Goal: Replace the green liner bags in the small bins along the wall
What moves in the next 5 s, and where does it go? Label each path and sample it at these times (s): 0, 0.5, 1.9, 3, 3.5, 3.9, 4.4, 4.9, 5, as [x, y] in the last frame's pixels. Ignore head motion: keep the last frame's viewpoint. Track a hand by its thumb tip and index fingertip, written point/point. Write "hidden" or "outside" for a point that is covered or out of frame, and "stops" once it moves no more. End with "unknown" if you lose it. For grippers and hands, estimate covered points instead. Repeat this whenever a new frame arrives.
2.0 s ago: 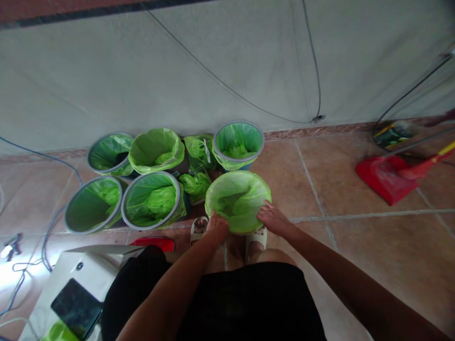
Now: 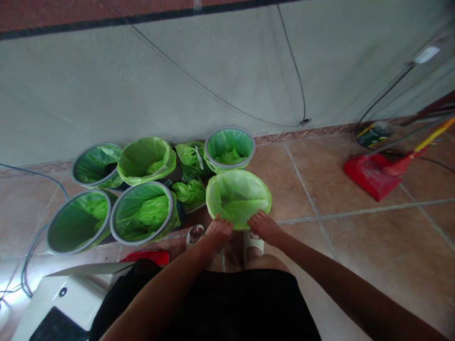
small bin with light green liner folded over rim: [239, 199] [228, 210] [230, 209] [229, 208] [229, 210] [229, 210] [226, 210] [238, 200] [239, 200]
left hand: [227, 230]/[229, 230] [217, 237]/[222, 233] [219, 239]/[218, 238] [230, 243]/[230, 243] [252, 233]/[248, 234] [247, 238]/[245, 237] [245, 237]/[245, 237] [214, 219]/[222, 213] [213, 218]/[222, 208]
right hand: [250, 229]/[248, 227] [261, 242]/[253, 238] [239, 244]/[233, 241] [266, 223]/[260, 217] [259, 220]/[259, 225] [268, 212]/[262, 212] [252, 209]/[254, 199] [275, 206]/[274, 204] [275, 215]/[273, 211]

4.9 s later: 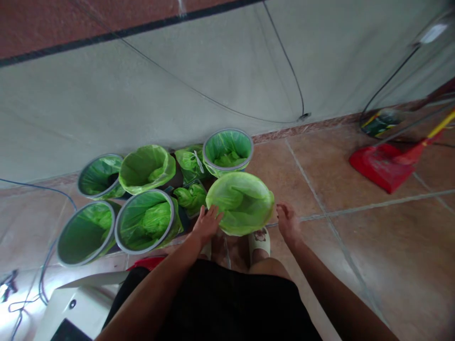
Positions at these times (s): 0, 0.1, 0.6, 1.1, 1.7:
left hand: [216, 223]/[224, 216] [215, 222]/[224, 212] [234, 235]/[234, 235] [233, 234]/[233, 235] [221, 224]/[223, 224]
right hand: [278, 207]/[276, 204] [278, 216]/[276, 212] [266, 224]/[262, 223] [263, 224]/[257, 222] [252, 233]/[248, 228]

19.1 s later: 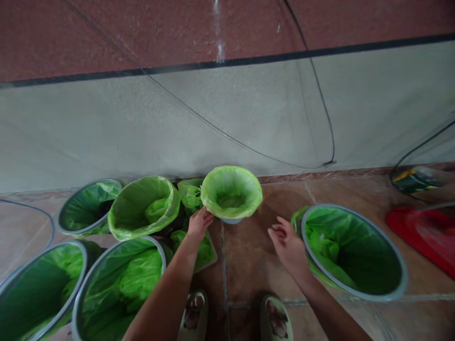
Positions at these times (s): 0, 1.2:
blue bin with grey rim and green liner: [348, 251] [259, 271]
left hand: [208, 207]/[209, 211] [223, 263]/[216, 256]
right hand: [271, 228]/[278, 218] [298, 261]/[302, 253]

